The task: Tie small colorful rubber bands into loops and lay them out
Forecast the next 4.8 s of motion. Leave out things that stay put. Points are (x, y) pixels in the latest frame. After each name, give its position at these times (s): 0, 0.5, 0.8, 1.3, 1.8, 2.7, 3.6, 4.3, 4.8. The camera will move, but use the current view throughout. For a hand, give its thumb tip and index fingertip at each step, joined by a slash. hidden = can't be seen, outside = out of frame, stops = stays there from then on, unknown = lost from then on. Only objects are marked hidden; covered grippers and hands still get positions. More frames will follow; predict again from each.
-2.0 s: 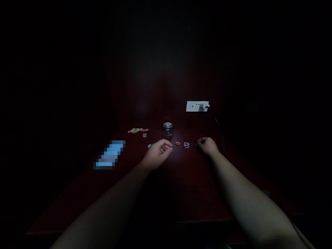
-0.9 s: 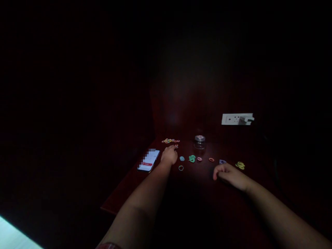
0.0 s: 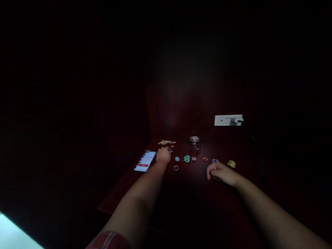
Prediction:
light blue rubber band: (171, 151) (169, 156) (180, 158) (197, 164) stops
left hand: (170, 151)/(170, 151) (168, 156)/(168, 158) (181, 159)/(179, 156) (199, 166)/(198, 163) (201, 169)/(199, 165) (198, 166)/(199, 163) stops
right hand: (210, 175)/(209, 179) (212, 174)/(210, 179) (203, 175)/(203, 179) (198, 171)/(200, 172) (199, 166)/(199, 166) (201, 169)/(201, 170) (199, 168)/(199, 165) (199, 168)/(197, 163) (200, 165)/(198, 166)

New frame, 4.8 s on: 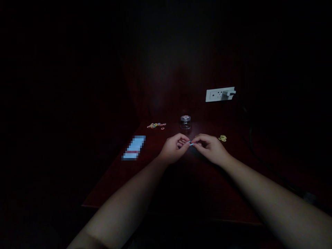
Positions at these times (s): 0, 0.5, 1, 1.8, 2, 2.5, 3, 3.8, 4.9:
right hand: (193, 144)/(191, 145) (193, 144)/(191, 144) (194, 143)/(193, 143) (193, 144)/(191, 145) (194, 143)/(191, 144) (194, 144)/(192, 145) (198, 139)/(198, 142) (192, 144)/(193, 146) (193, 146)/(191, 146)

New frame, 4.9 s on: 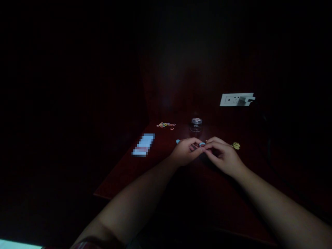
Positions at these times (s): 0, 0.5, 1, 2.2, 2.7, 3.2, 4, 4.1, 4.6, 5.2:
right hand: (205, 150)/(203, 150) (207, 148)/(207, 148) (206, 149)/(206, 149) (206, 148)/(207, 151) (205, 149)/(206, 148) (204, 152)/(206, 154) (207, 148)/(209, 152) (205, 150)/(208, 154) (209, 147)/(211, 150) (205, 151)/(208, 152)

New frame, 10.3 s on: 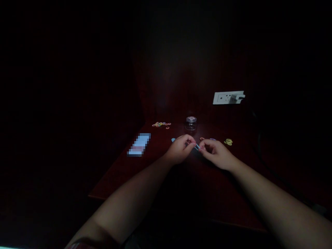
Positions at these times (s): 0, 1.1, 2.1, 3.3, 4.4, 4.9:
left hand: (195, 144)/(195, 144) (195, 143)/(195, 145) (198, 147)/(197, 146) (199, 149)/(198, 151) (195, 144)/(195, 144) (199, 147)/(198, 144)
right hand: (199, 150)/(202, 153) (199, 150)/(202, 153) (199, 149)/(202, 152) (202, 144)/(204, 147) (198, 150)/(202, 154) (201, 145)/(200, 149)

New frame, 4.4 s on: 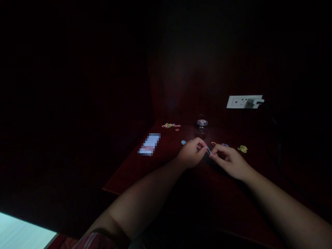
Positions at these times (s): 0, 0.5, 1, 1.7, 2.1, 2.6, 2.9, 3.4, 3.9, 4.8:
left hand: (207, 148)/(206, 148) (211, 151)/(210, 149) (211, 151)/(208, 150) (209, 149)/(208, 149) (209, 149)/(208, 148) (212, 155)/(209, 154) stops
right hand: (210, 155)/(213, 160) (213, 150)/(212, 154) (213, 151)/(212, 151) (212, 152)/(212, 154) (213, 151)/(213, 154) (212, 151)/(212, 152) (213, 151)/(214, 154) (211, 152)/(214, 154) (209, 156)/(218, 158) (211, 153)/(212, 155)

